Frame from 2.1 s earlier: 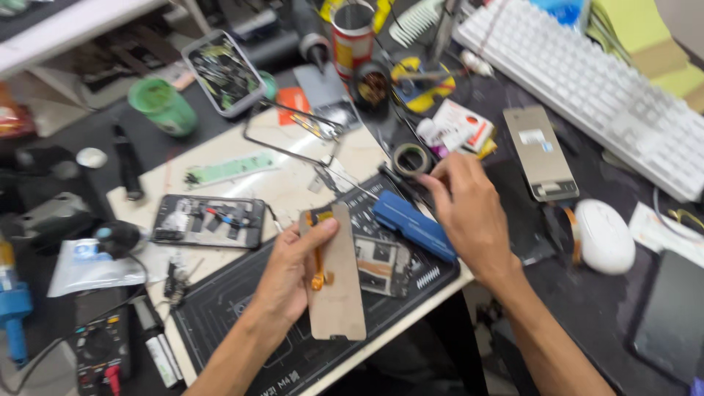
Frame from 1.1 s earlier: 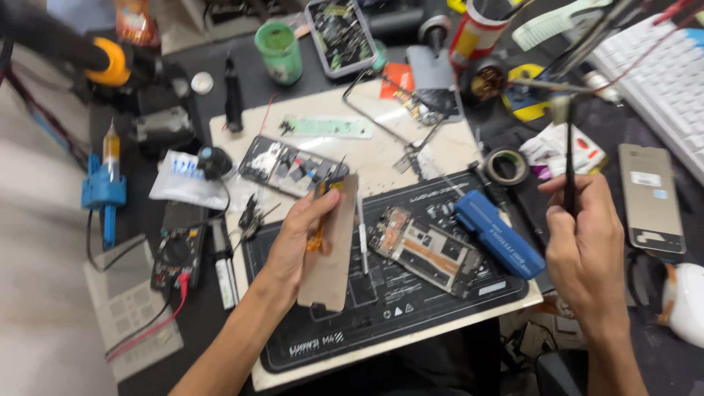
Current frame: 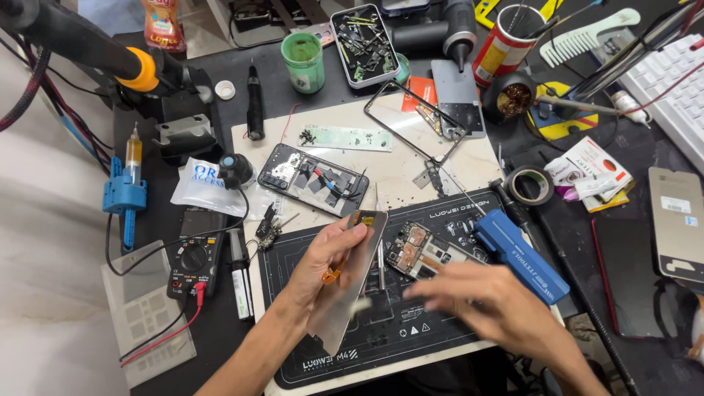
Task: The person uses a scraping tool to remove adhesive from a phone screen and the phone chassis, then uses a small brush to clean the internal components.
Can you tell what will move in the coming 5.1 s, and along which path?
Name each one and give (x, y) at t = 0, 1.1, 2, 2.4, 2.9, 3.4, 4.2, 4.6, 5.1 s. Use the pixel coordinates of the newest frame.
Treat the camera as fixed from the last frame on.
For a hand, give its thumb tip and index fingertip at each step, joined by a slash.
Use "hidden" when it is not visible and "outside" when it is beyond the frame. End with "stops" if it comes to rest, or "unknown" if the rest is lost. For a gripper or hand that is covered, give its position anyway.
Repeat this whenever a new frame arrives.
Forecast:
phone screen with orange flex cable: (347, 282) (350, 288) (353, 292) (352, 291) (357, 290) (382, 293) (389, 287) (387, 288) (380, 285)
small black cleaning brush: (409, 297) (454, 230) (491, 219) (449, 239) (489, 243) (460, 252) (455, 251) (453, 256) (445, 266)
left hand: (361, 226)/(372, 230) (369, 239)/(381, 240) (370, 243)/(383, 241) (367, 240)/(386, 235) (374, 247)/(386, 242) (391, 252)/(388, 249) (397, 265)/(387, 261) (395, 267)/(387, 262) (388, 257)/(379, 254)
right hand: (444, 291)/(417, 271) (472, 260)/(443, 240) (481, 230)/(479, 227) (464, 259)/(451, 229) (475, 252)/(460, 228) (438, 267)/(431, 265) (428, 273)/(431, 269) (425, 277)/(430, 275) (423, 287)/(426, 284)

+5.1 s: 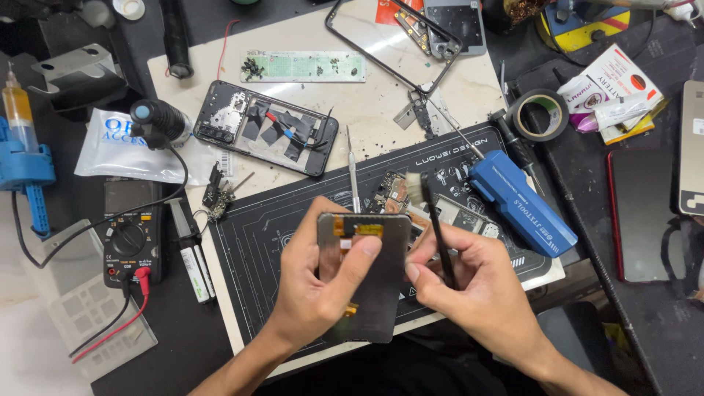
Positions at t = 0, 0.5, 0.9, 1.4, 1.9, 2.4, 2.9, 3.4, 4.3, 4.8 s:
phone screen with orange flex cable: (362, 277) (349, 275) (337, 260) (338, 259) (348, 269) (346, 274) (333, 267) (333, 254) (365, 226) (363, 227)
small black cleaning brush: (442, 244) (472, 214) (452, 226) (429, 246) (426, 248) (419, 256) (411, 258) (437, 237) (465, 239) (466, 246)
left hand: (371, 247)/(358, 241) (349, 217)/(347, 219) (330, 198)/(342, 187) (333, 200)/(343, 190) (350, 220)/(340, 220) (346, 225)/(337, 222) (329, 216)/(322, 219) (324, 207)/(323, 176) (357, 223)/(369, 165) (357, 224)/(366, 157)
right hand: (414, 272)/(418, 267) (449, 229)/(439, 242) (418, 243)/(410, 247) (395, 277)/(388, 271) (394, 276)/(399, 272) (388, 286)/(396, 281) (383, 293)/(388, 286) (413, 248)/(406, 258) (425, 265)/(408, 258) (425, 277)/(408, 264)

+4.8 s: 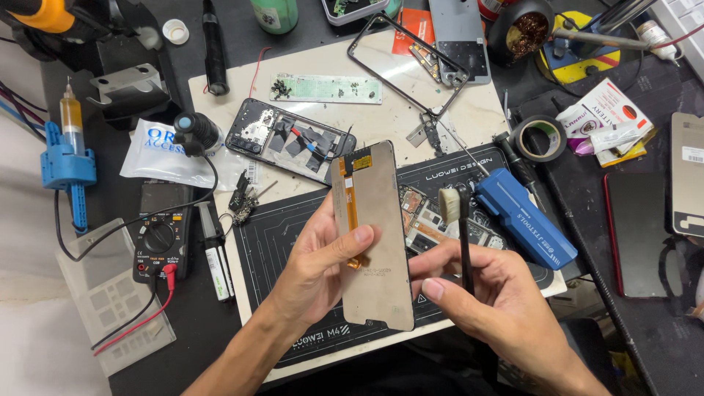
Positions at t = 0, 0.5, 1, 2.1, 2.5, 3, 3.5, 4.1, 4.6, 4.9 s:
phone screen with orange flex cable: (372, 236) (370, 227) (361, 229) (371, 225) (370, 224) (363, 221) (351, 211) (370, 206) (355, 206) (360, 206)
small black cleaning brush: (466, 259) (467, 266) (451, 261) (428, 251) (424, 249) (463, 241) (462, 233) (438, 235) (449, 250) (435, 254)
left hand: (367, 230)/(375, 177) (365, 228)/(369, 173) (362, 231)/(360, 176) (380, 234)/(372, 187) (379, 234)/(370, 186) (367, 227)/(357, 180) (348, 225)/(345, 169) (359, 223)/(374, 186) (342, 219)/(363, 177) (346, 222)/(362, 169)
right hand: (428, 286)/(412, 276) (423, 306)/(418, 286) (421, 289)/(412, 283) (417, 276)/(430, 265) (417, 270)/(440, 262) (445, 248)/(449, 258) (435, 240)/(433, 240) (424, 253)/(410, 250) (426, 263)/(416, 260) (410, 278)/(408, 274)

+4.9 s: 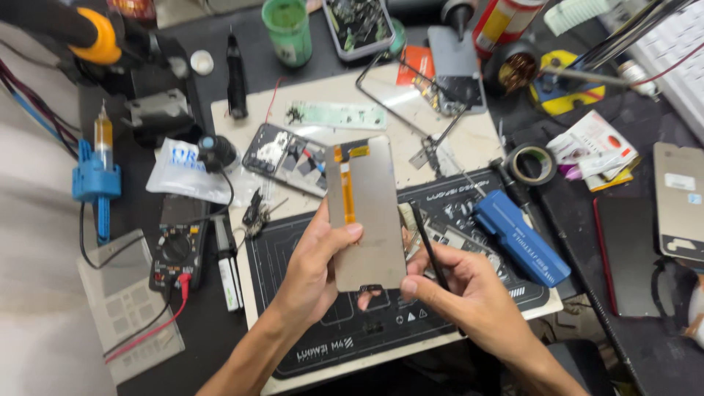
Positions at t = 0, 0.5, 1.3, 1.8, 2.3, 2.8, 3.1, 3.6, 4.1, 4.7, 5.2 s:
phone screen with orange flex cable: (365, 215) (359, 214) (366, 214) (368, 215) (370, 218) (367, 217) (365, 216) (348, 210) (345, 203) (350, 208) (358, 209)
small black cleaning brush: (433, 262) (438, 264) (439, 256) (439, 255) (441, 257) (444, 255) (443, 256) (413, 277) (410, 274) (446, 242) (456, 271)
left hand: (353, 226)/(367, 183) (352, 230)/(357, 180) (362, 234)/(366, 190) (367, 236)/(365, 185) (372, 243)/(369, 196) (370, 242)/(361, 186) (364, 237)/(359, 184) (334, 218)/(350, 190) (331, 210)/(343, 204) (338, 217)/(356, 187) (345, 226)/(365, 184)
right hand: (410, 284)/(408, 281) (417, 275)/(409, 275) (412, 281)/(415, 280) (412, 284)/(416, 281) (417, 283)/(413, 272) (417, 278)/(428, 272) (416, 280)/(430, 277) (410, 283)/(413, 280) (411, 281)/(413, 268) (439, 250)/(427, 259) (426, 280)/(417, 269)

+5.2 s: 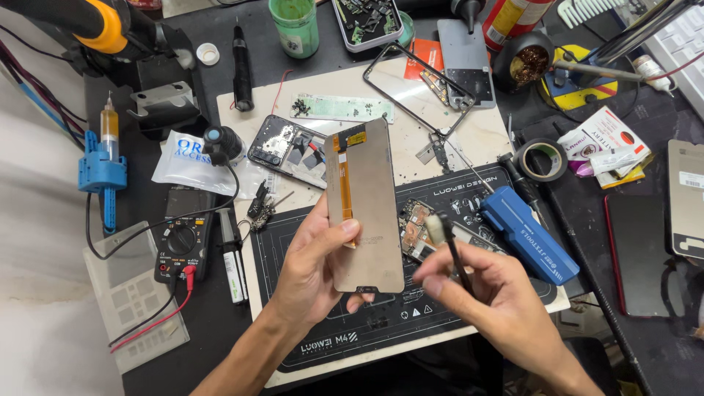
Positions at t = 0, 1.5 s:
phone screen with orange flex cable: (364, 207) (304, 206)
small black cleaning brush: (462, 271) (458, 224)
left hand: (351, 224)/(372, 181) (346, 243)/(345, 193)
right hand: (432, 279)/(423, 268) (397, 288)/(400, 257)

